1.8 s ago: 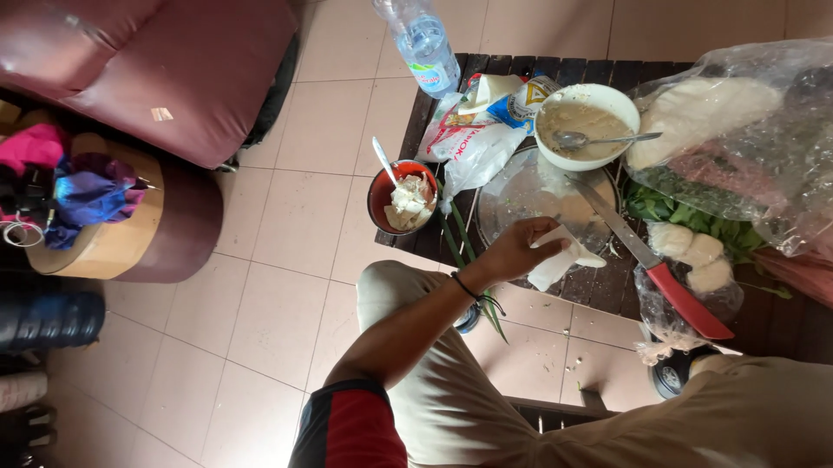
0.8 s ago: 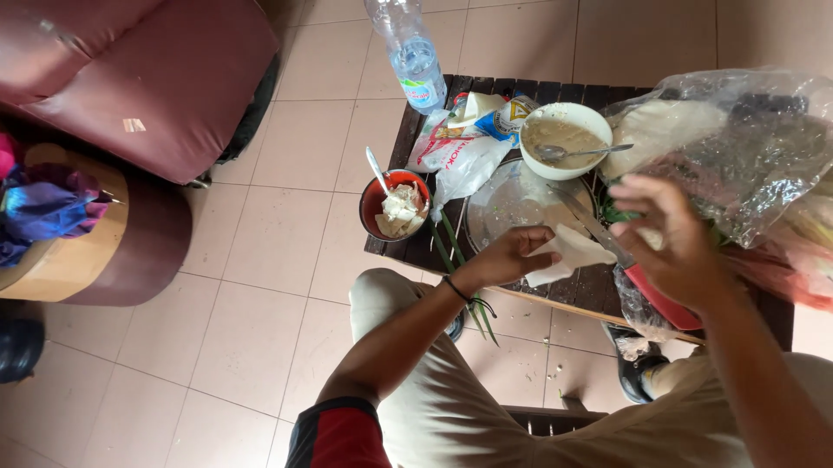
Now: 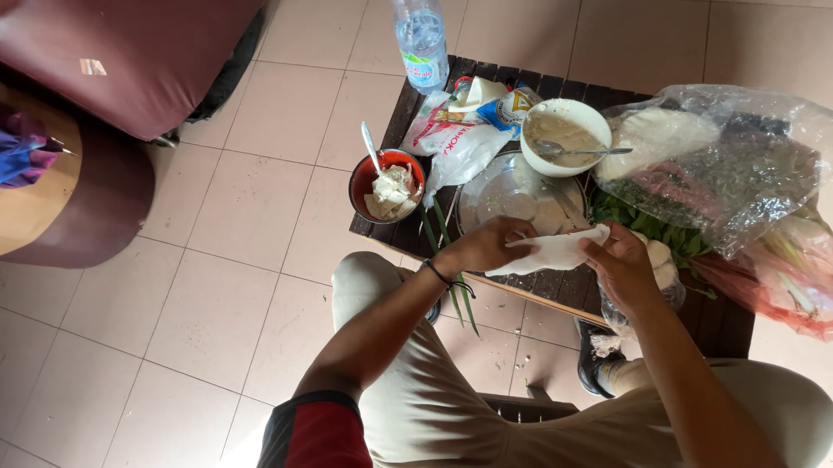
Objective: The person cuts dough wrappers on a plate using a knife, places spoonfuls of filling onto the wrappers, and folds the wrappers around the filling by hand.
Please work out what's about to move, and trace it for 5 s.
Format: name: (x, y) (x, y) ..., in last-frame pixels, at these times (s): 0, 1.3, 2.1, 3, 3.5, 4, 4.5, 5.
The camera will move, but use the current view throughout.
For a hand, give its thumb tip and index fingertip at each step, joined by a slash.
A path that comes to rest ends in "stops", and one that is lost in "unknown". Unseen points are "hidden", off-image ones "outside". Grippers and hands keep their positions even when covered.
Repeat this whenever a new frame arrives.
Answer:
white dough wrapper: (552, 252) (539, 240) (520, 221) (509, 217) (509, 217) (509, 217) (509, 217) (516, 219)
red-handled knife: (573, 213) (573, 213) (573, 213) (589, 246) (614, 275) (622, 306) (595, 305) (545, 293)
left hand: (537, 250)/(533, 246) (501, 233)/(504, 221) (484, 216)/(477, 197) (541, 268)/(525, 202) (552, 268)/(545, 207) (564, 265)/(552, 206) (562, 256)/(551, 199) (529, 231)/(510, 181)
right hand: (585, 242)/(586, 230) (582, 237)/(588, 226) (609, 266)/(626, 260) (622, 280)/(634, 265) (650, 285)/(657, 272) (665, 303)/(666, 298) (659, 306)/(653, 276) (614, 290)/(605, 256)

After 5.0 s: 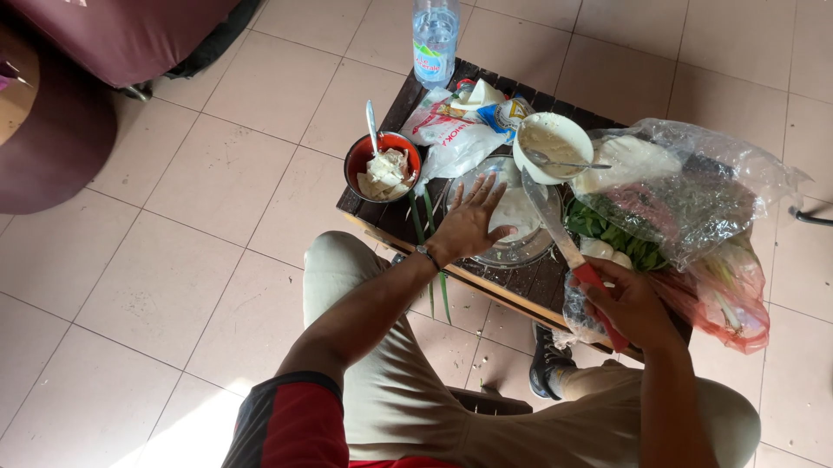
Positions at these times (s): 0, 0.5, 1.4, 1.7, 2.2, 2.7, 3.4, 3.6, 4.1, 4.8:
red-handled knife: (574, 257) (569, 251) (541, 254) (537, 254) (537, 249) (535, 250) (530, 250) (529, 250) (529, 254) (530, 257)
left hand: (515, 230)/(502, 182) (506, 209)/(505, 195) (470, 189)/(485, 180) (468, 186)/(481, 177) (466, 183)/(480, 176) (496, 184)/(519, 182) (511, 173)/(514, 189) (508, 174)/(513, 187) (514, 184)/(509, 182) (514, 186)/(506, 185)
right hand: (585, 292)/(580, 262) (571, 279)/(569, 267) (548, 280)/(548, 252) (545, 279)/(544, 252) (546, 276)/(545, 253) (548, 277)/(544, 253) (545, 283)/(540, 255) (546, 285)/(539, 256) (544, 287)/(538, 257) (548, 297)/(542, 264)

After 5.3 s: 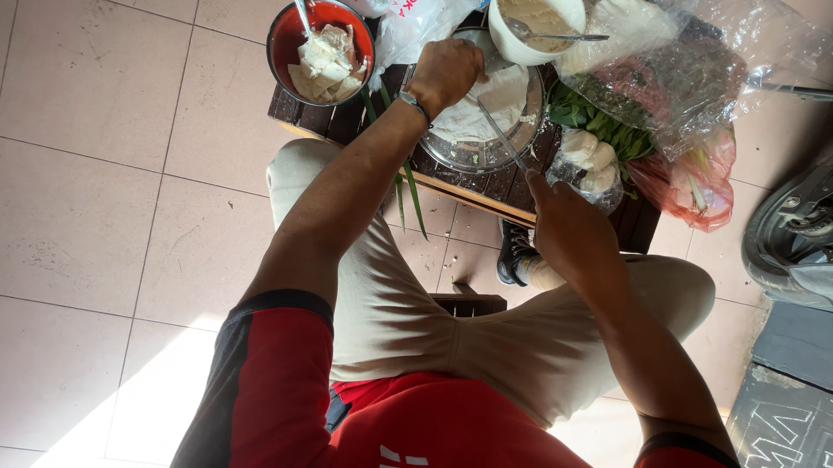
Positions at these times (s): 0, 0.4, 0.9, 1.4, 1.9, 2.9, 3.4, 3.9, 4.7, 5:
red-handled knife: (521, 162) (523, 167) (532, 174) (531, 176) (533, 183) (544, 206) (544, 212) (600, 197) (552, 153) (550, 144)
left hand: (486, 77)/(473, 71) (483, 74)/(472, 70) (486, 118)/(498, 119) (487, 110)/(497, 121) (486, 114)/(497, 121) (490, 105)/(495, 121) (487, 106)/(492, 123) (477, 121)/(493, 111) (454, 126)/(432, 93) (447, 126)/(437, 110)
right hand: (549, 213)/(536, 171) (551, 218)/(539, 177) (551, 218)/(539, 180) (549, 222)/(537, 182) (549, 235)/(538, 190) (556, 252)/(544, 211) (564, 254)/(550, 216) (598, 224)/(597, 198) (535, 192)/(567, 150) (527, 175)/(543, 139)

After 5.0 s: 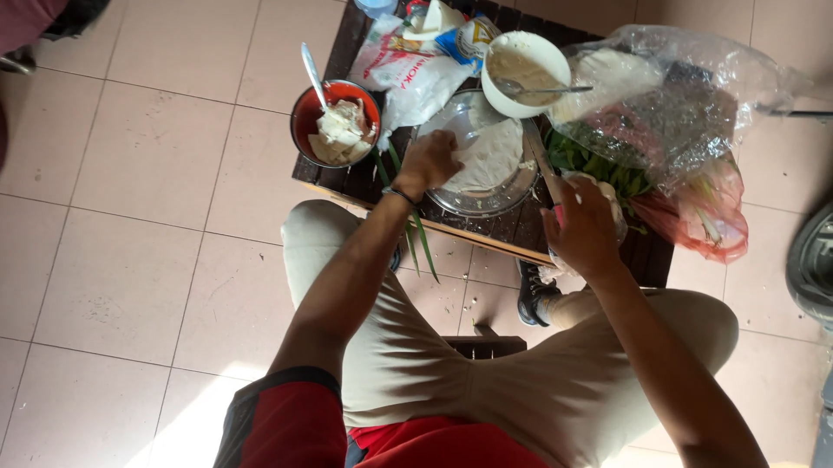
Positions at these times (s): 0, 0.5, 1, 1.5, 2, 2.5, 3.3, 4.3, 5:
red-handled knife: (553, 192) (578, 203) stops
left hand: (464, 165)/(454, 151) (453, 166)/(449, 151) (470, 155)/(456, 149) (473, 147)/(467, 143) (474, 155)/(462, 142) (476, 178)/(469, 154) (474, 173)/(469, 156) (481, 183)/(476, 170) (482, 180)/(477, 161)
right hand: (543, 211)/(556, 177) (507, 212)/(509, 169) (495, 204)/(504, 166) (486, 199)/(492, 151) (489, 200)/(501, 150) (492, 206)/(495, 160) (490, 207)/(493, 161) stops

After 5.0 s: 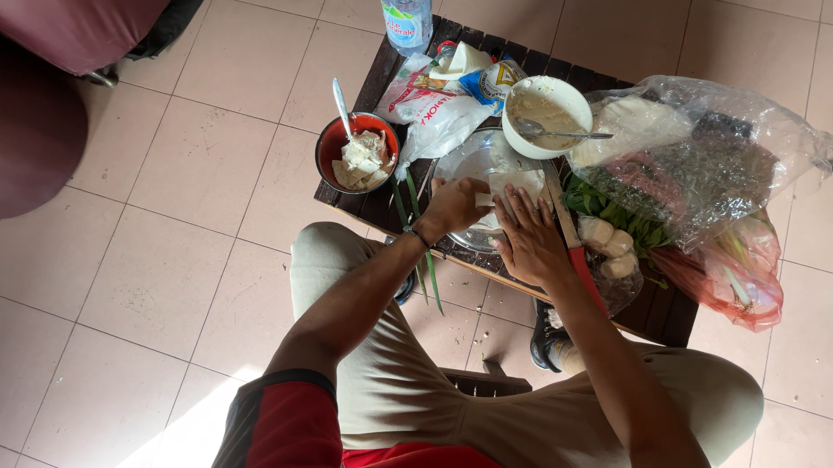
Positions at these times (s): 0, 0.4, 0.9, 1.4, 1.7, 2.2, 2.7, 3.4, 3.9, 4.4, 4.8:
white dough wrapper: (493, 198) (491, 198) (494, 198) (492, 203) (490, 203) (488, 204) (499, 201) (500, 199) (495, 204) (488, 196) (513, 211)
left hand: (492, 213)/(489, 195) (490, 211)/(488, 196) (489, 213)/(485, 198) (485, 219)/(481, 206) (482, 219)/(479, 207) (479, 216)/(475, 205) (491, 241)/(494, 218) (493, 228)/(489, 229) (489, 221)/(488, 218) (474, 164)/(479, 167) (496, 173)/(503, 173)
right hand: (495, 239)/(497, 197) (495, 238)/(497, 197) (497, 240)/(498, 198) (497, 243)/(500, 199) (496, 242)/(499, 199) (496, 243)/(498, 200) (495, 243)/(498, 202) (496, 245)/(500, 200) (496, 245)/(499, 203) (512, 234)/(520, 199) (512, 224)/(518, 198)

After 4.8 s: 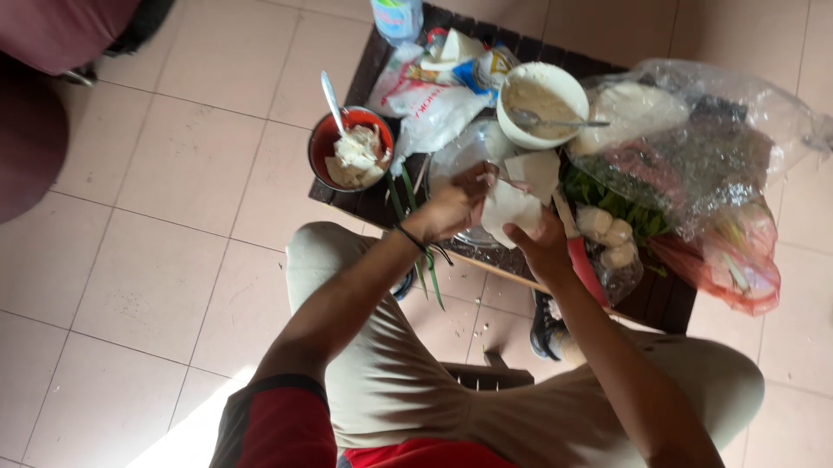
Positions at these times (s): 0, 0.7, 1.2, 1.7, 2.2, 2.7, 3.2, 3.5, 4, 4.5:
white bowl of filling: (543, 105) (543, 105) (543, 105) (535, 143) (531, 144) (543, 148) (534, 157) (534, 158) (533, 157) (533, 164)
metal spoon: (560, 122) (560, 122) (560, 122) (560, 122) (554, 159) (557, 156) (552, 197) (561, 194) (549, 185) (551, 203)
left hand: (492, 172)/(500, 173) (487, 189)/(480, 158) (475, 180)/(479, 153) (514, 145)/(493, 132) (508, 164)/(501, 136) (509, 174)/(500, 131) (501, 178)/(499, 134) stops
right hand: (509, 223)/(514, 196) (528, 219)/(539, 197) (563, 236)/(566, 217) (608, 189)/(621, 142) (581, 167)/(574, 162) (620, 182)/(579, 162) (612, 188)/(581, 184) (617, 182)/(597, 187) (602, 185)/(580, 187) (601, 197)/(584, 199)

